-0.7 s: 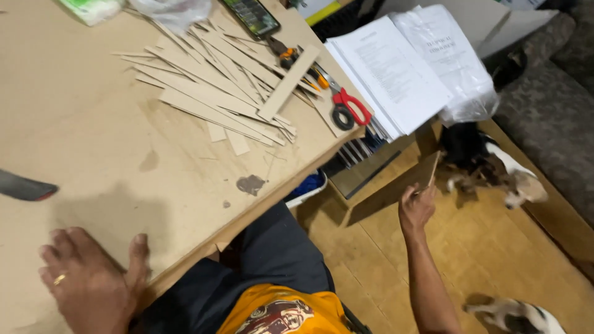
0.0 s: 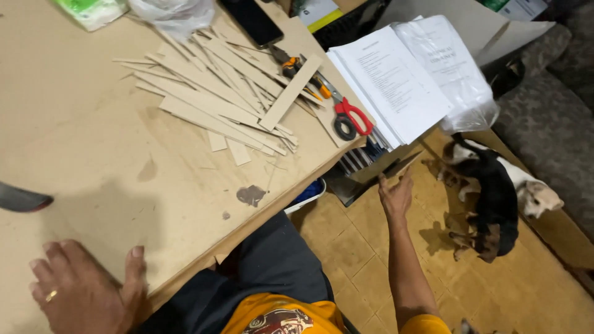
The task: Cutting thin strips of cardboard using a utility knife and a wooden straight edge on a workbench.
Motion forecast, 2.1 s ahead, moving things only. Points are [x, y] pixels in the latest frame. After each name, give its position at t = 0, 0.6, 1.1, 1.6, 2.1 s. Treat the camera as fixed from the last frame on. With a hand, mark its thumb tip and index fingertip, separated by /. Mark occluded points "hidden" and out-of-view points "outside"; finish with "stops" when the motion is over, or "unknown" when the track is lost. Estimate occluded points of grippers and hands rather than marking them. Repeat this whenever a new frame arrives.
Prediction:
wide rectangular cardboard strip: [291, 92] [291, 92] [291, 92] [281, 75] hidden
right hand: [382, 173]/[411, 165] [395, 165]/[408, 160] [423, 157]/[429, 148] [292, 76]/[301, 36] [202, 63]/[225, 47]

